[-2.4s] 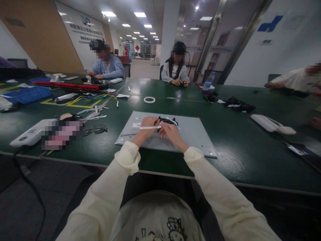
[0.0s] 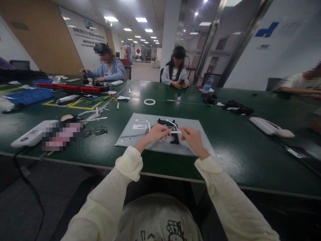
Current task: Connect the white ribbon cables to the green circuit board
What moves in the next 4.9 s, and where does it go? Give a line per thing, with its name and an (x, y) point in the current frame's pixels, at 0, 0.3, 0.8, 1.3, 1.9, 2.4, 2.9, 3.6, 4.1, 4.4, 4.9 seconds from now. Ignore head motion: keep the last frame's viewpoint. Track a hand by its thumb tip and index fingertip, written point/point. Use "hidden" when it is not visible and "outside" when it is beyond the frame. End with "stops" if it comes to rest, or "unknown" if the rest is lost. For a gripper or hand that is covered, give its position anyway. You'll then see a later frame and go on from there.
gray rectangular metal panel: (168, 135) (168, 135) (168, 135) (168, 135) (168, 135) (168, 135) (168, 135) (168, 135) (168, 135) (168, 135) (174, 133)
white ribbon strip: (149, 127) (149, 127) (149, 127) (149, 127) (149, 127) (149, 127) (149, 127) (149, 127) (149, 127) (162, 122) (177, 117)
left hand: (173, 131)/(170, 137) (172, 128)/(171, 136) (171, 126)/(174, 128) (175, 135)/(174, 141) (174, 133)/(170, 142) (175, 134)/(172, 139) (174, 135)/(171, 139) (171, 136)/(167, 136) (165, 135)/(163, 136) (161, 128)/(160, 130) (158, 124)/(156, 127)
right hand: (180, 129)/(178, 130) (183, 131)/(179, 125) (185, 130)/(181, 124) (185, 127)/(179, 126) (178, 132)/(180, 138) (179, 133)/(183, 140) (179, 134)/(182, 140) (181, 136)/(186, 135) (182, 134)/(182, 131) (168, 156)/(163, 140) (169, 145)/(167, 135)

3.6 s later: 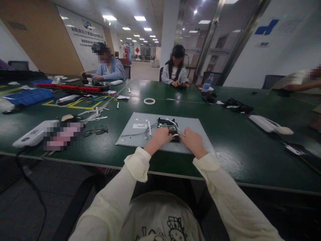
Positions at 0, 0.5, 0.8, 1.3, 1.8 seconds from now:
gray rectangular metal panel: (168, 134) (168, 134) (168, 134) (174, 132) (204, 127)
green circuit board with black bracket and wires: (168, 127) (168, 127) (168, 126) (172, 124) (201, 121)
white ribbon strip: (173, 122) (173, 122) (172, 122) (178, 120) (207, 118)
white ribbon strip: (149, 128) (149, 128) (161, 123) (175, 117) (185, 113)
left hand: (171, 134)/(167, 135) (165, 134)/(163, 135) (161, 126)/(160, 129) (158, 122)/(156, 125) (160, 123)/(158, 129)
right hand: (181, 134)/(186, 134) (182, 132)/(182, 129) (168, 154)/(163, 139) (169, 144)/(167, 134) (188, 128)/(191, 124)

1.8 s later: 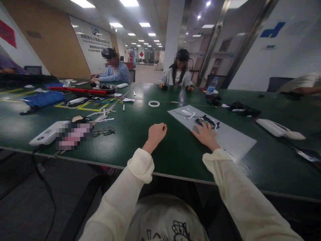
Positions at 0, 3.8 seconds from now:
gray rectangular metal panel: (210, 131) (253, 140)
white ribbon strip: (191, 116) (228, 120)

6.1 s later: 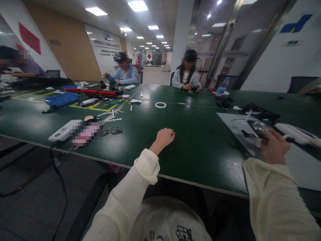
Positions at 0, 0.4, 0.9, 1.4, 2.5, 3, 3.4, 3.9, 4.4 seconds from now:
green circuit board with black bracket and wires: (260, 129) (244, 122) (197, 125) (180, 126) (176, 131) (178, 132) stops
white ribbon strip: hidden hidden (203, 136) (186, 135) (185, 138) stops
white ribbon strip: hidden hidden hidden hidden (181, 125) (183, 125) (184, 119) (170, 130) (164, 128)
white ribbon strip: (242, 118) (227, 106) (176, 123) (162, 126) (155, 125) (158, 129) stops
left hand: (175, 134)/(172, 139) (175, 133)/(172, 138) (171, 123)/(169, 121) (163, 123)/(165, 124) (156, 125)/(156, 126) (155, 125)/(155, 124) (158, 122)/(158, 121) (176, 127)/(177, 124) (170, 125)/(172, 124)
right hand: (263, 134)/(271, 129) (250, 127)/(253, 121) (205, 128)/(202, 120) (186, 128)/(184, 119) (186, 130)/(186, 126) (189, 130)/(186, 126) (189, 123)/(187, 123) (174, 132)/(177, 135) (188, 131)/(190, 135)

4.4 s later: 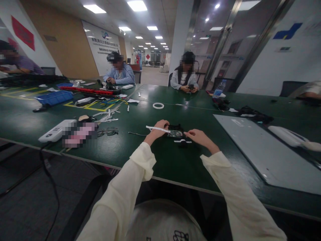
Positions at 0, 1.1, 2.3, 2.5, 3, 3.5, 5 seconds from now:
white ribbon strip: (183, 141) (182, 141) (181, 138) (181, 131) (179, 128) (181, 124) hidden
white ribbon strip: (160, 129) (163, 135) (162, 133) (163, 134) (162, 130) (161, 131) (143, 128)
left hand: (167, 127)/(169, 126) (175, 139)/(178, 132) (176, 136)/(179, 131) (175, 138)/(179, 132) (177, 123)/(176, 130) (171, 120)/(172, 123) (155, 125)/(152, 129)
right hand: (184, 133)/(187, 136) (185, 139)/(185, 140) (183, 133)/(186, 139) (186, 128)/(188, 134) (182, 130)/(182, 134) (184, 125)/(183, 129) (179, 129)/(178, 137)

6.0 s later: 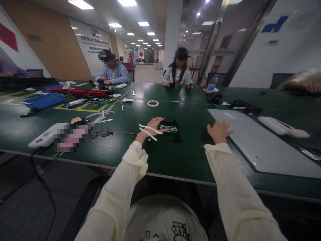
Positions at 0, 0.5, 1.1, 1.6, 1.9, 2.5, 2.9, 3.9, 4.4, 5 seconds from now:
gray rectangular metal panel: (254, 139) (254, 139) (247, 139) (236, 138) (231, 137) (229, 136) (216, 133) (188, 137) (170, 139) (169, 139)
green circuit board with black bracket and wires: (170, 129) (170, 129) (170, 129) (170, 129) (169, 126) (164, 117) (160, 111) (163, 116) (169, 125) (169, 131)
white ribbon strip: (148, 134) (150, 136) (150, 136) (151, 134) (150, 133) (145, 130) (143, 128) (145, 130) (149, 134) (149, 137)
white ribbon strip: (150, 128) (153, 130) (153, 131) (154, 130) (153, 127) (147, 124) (144, 122) (146, 124) (151, 128) (151, 130)
left hand: (165, 130)/(164, 120) (166, 135)/(166, 126) (167, 135)/(166, 126) (168, 135)/(167, 127) (168, 131)/(167, 124) (163, 123)/(161, 116) (159, 118)/(157, 111) (162, 121)/(160, 113) (166, 130)/(166, 122) (167, 134)/(167, 125)
right hand: (209, 125)/(216, 121) (209, 127)/(215, 125) (212, 127)/(217, 127) (200, 126)/(207, 127) (196, 126)/(201, 127) (199, 126)/(204, 126) (186, 129)/(191, 127) (170, 148)/(166, 138) (164, 156)/(157, 149) (175, 136)/(173, 130)

